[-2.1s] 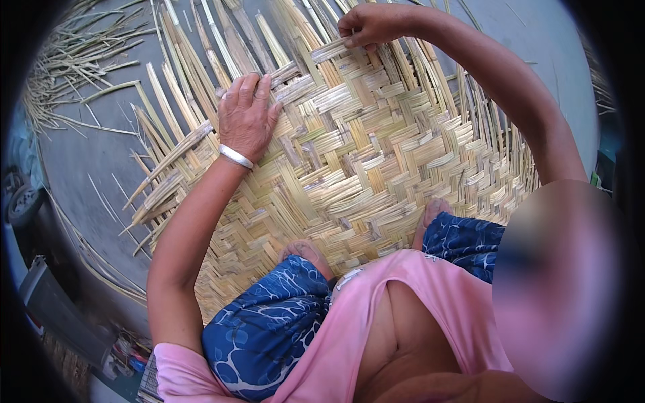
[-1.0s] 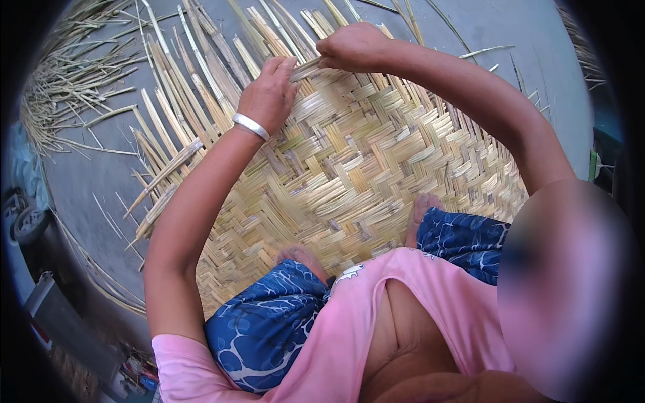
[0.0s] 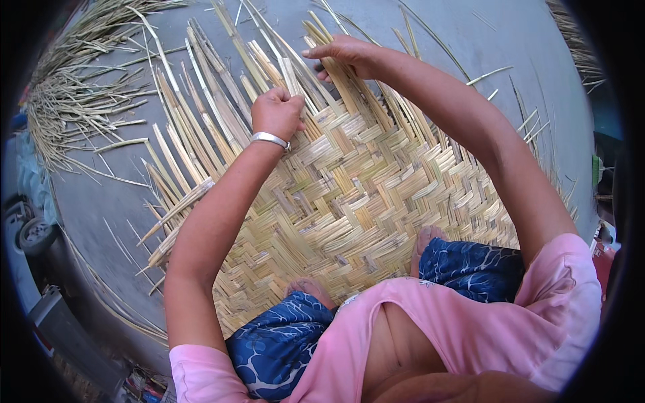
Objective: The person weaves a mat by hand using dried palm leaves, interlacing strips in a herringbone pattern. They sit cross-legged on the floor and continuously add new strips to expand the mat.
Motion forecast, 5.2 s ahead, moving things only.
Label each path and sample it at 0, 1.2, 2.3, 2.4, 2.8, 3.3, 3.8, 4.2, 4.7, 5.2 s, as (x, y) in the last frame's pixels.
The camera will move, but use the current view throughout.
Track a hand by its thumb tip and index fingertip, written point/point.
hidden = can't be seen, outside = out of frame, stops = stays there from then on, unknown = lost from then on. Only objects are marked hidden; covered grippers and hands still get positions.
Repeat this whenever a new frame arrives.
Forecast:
flat dried palm strip: (179, 207) (179, 207) (167, 225) (167, 229) (159, 234) (144, 210) (134, 188) (133, 178) (141, 160) (146, 204)
left hand: (301, 98)/(297, 108) (312, 120)/(309, 109) (174, 199)/(179, 197) (178, 198)/(179, 198) (177, 197)/(182, 196) (190, 183)/(189, 172) (203, 173)/(201, 174) (204, 175)/(201, 177) (196, 177)/(198, 176) (190, 187)/(192, 181)
right hand: (302, 57)/(315, 61) (307, 84)/(324, 87) (277, 151)/(276, 148) (281, 148)/(272, 143) (210, 186)/(207, 178) (204, 185)/(208, 177) (205, 179)/(212, 174) (206, 178)/(214, 173) (207, 173)/(215, 170) (207, 179)/(215, 170)

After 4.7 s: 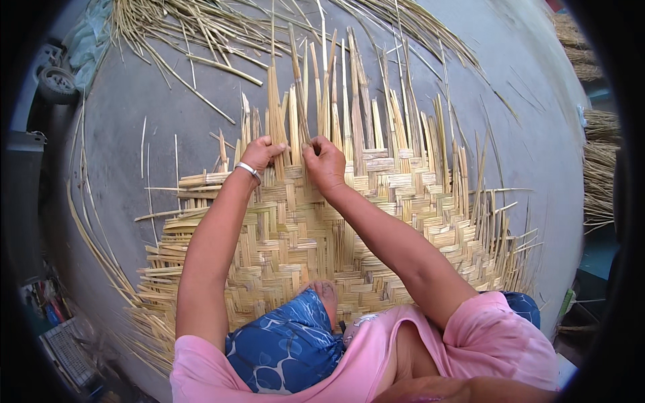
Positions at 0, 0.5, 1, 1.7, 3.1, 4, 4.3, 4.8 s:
flat dried palm strip: (299, 89) (254, 122) (238, 144) (231, 160) hidden (216, 167) stops
long dried palm strip: hidden hidden hidden hidden (405, 85) (369, 51) (366, 42) (431, 46)
left hand: (285, 144)/(285, 144) (283, 146)/(286, 144) (272, 144)/(273, 138) (261, 159)/(259, 149) (403, 139)/(399, 137) (418, 134)/(416, 136) (424, 132)/(419, 131) (435, 95)/(435, 98)
right hand: (306, 146)/(310, 149) (296, 152)/(303, 150) (299, 153)/(301, 147) (306, 170)/(303, 164) (406, 140)/(404, 133) (419, 128)/(422, 124) (425, 99)/(427, 97) (432, 84)/(431, 77)

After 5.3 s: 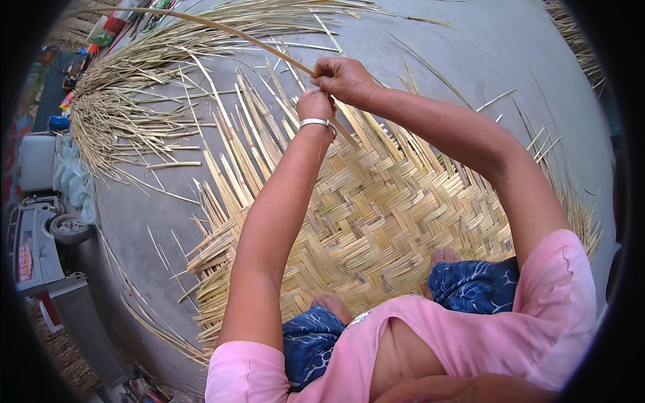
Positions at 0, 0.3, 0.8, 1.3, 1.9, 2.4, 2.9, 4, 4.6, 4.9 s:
long dried palm strip: (252, 40) (334, 27) (351, 24) (342, 72) (350, 68) (348, 54) (304, 67) (288, 151) (299, 170) (306, 170)
left hand: (325, 88)/(328, 91) (334, 90)/(338, 92) (344, 89)/(349, 93) (342, 89)/(347, 91) (348, 92)/(353, 95) (335, 93)/(340, 94) (340, 96)/(338, 94) (288, 139)/(287, 140) (272, 152)/(270, 151) (274, 150)/(273, 150)
right hand: (314, 78)/(315, 76) (331, 71)/(333, 72) (347, 65)/(347, 67) (342, 61)/(340, 67) (348, 62)/(344, 68) (343, 65)/(340, 71) (347, 112)/(345, 117) (371, 190)/(377, 195) (394, 206)/(398, 210) (403, 203)/(410, 207)

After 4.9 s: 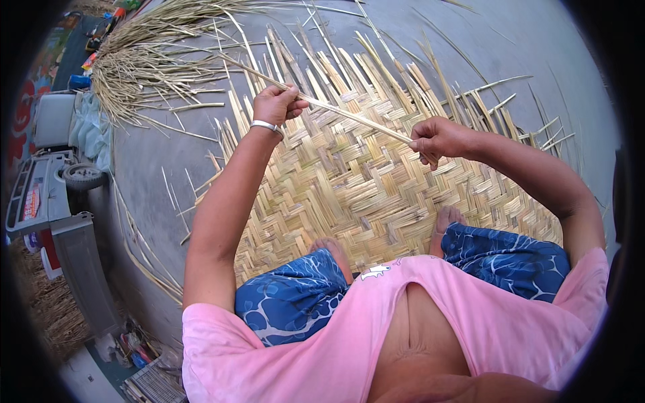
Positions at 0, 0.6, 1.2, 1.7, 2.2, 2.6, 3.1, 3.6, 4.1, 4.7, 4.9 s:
long dried palm strip: (322, 105) (334, 114) (378, 70) (399, 79) (394, 82) (355, 28) (307, 2) outside (294, 47) (323, 93) (338, 111)
long dried palm strip: hidden hidden hidden (306, 52) (307, 47) (309, 43) (317, 30) (309, 5) (292, 51) (321, 97) (336, 114)
left hand: (295, 87)/(294, 89) (286, 92)/(285, 93) (321, 72)/(317, 73) (318, 70)/(307, 70) (313, 51)/(314, 53) (313, 47)/(320, 49) (324, 49)/(333, 52) (313, 55)/(320, 54) (326, 68)/(330, 67) (354, 121)/(352, 124) (366, 136)/(362, 138)
right hand: (412, 145)/(419, 151) (423, 154)/(429, 158) (433, 120)/(437, 127) (427, 128)/(428, 131) (413, 134)/(418, 139) (356, 62)/(356, 67) (318, 25)/(316, 32) (319, 29)/(316, 35) (350, 95)/(349, 104) (370, 154)/(371, 170) (375, 166)/(377, 180)

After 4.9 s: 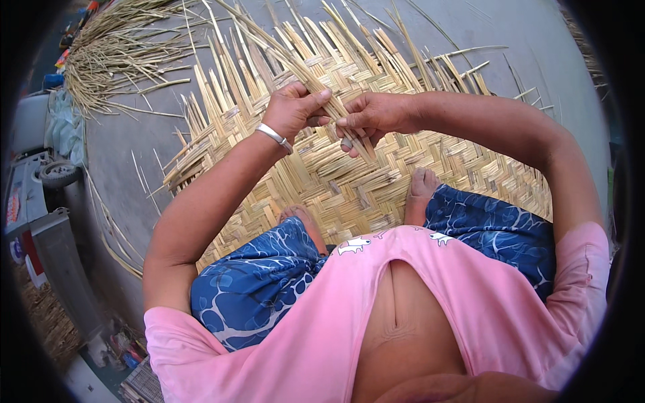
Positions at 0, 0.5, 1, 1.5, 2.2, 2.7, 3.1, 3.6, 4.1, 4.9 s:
long dried palm strip: (297, 69) (279, 74) (264, 76) (267, 96) (251, 76) (280, 59) (252, 47) (280, 80) (300, 100) (329, 20)
long dried palm strip: (295, 72) (276, 76) (262, 80) (266, 100) (249, 78) (280, 61) (250, 50) (278, 83) (298, 103) (327, 21)
left hand: (327, 92)/(323, 96) (304, 83)/(300, 91) (297, 85)/(294, 93) (304, 105)/(305, 112) (316, 100)/(319, 105) (343, 116)/(343, 115) (312, 76)/(316, 77) (309, 93)/(311, 98) (296, 88)/(296, 92) (321, 6)/(318, 7)
right hand: (337, 121)/(341, 137) (347, 129)/(348, 138) (355, 120)/(353, 131) (368, 135)/(373, 146) (363, 128)/(367, 136) (365, 127)/(367, 131) (394, 136)/(396, 139) (355, 132)/(353, 149) (355, 151)/(357, 158) (384, 95)/(380, 98)

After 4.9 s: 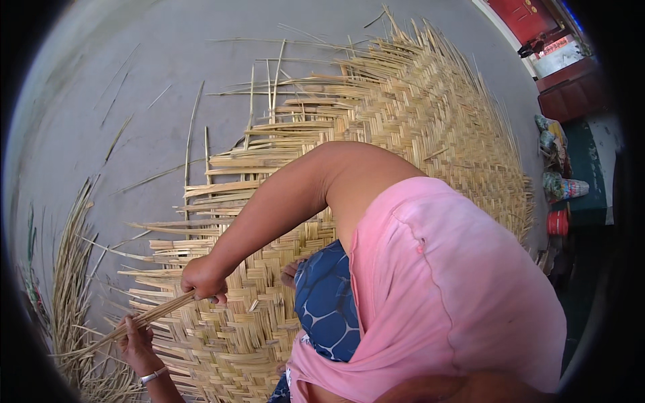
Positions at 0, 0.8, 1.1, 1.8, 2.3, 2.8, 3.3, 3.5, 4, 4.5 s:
long dried palm strip: (136, 322) (137, 358) (169, 323) (119, 273) (162, 340) (122, 317) (131, 298) (134, 294) (135, 295) (135, 300)
long dried palm strip: (137, 324) (139, 360) (170, 324) (119, 274) (162, 341) (123, 319) (132, 300) stops
left hand: (124, 319)/(124, 314) (120, 358)/(122, 357) (147, 355)/(158, 353) (154, 343)/(158, 342) (155, 334)/(157, 342) (153, 339)/(152, 339) (148, 345)/(150, 344) (126, 358)/(132, 346) (135, 328)/(144, 315) (140, 313)/(142, 311)
right hand: (202, 298)/(204, 301) (191, 337)/(198, 338) (210, 295)/(217, 293) (142, 284)/(149, 281) (189, 349)/(193, 349) (144, 330)/(145, 327) (147, 308)/(152, 308) (150, 304)/(155, 305) (151, 306)/(155, 306) (151, 309)/(156, 310)

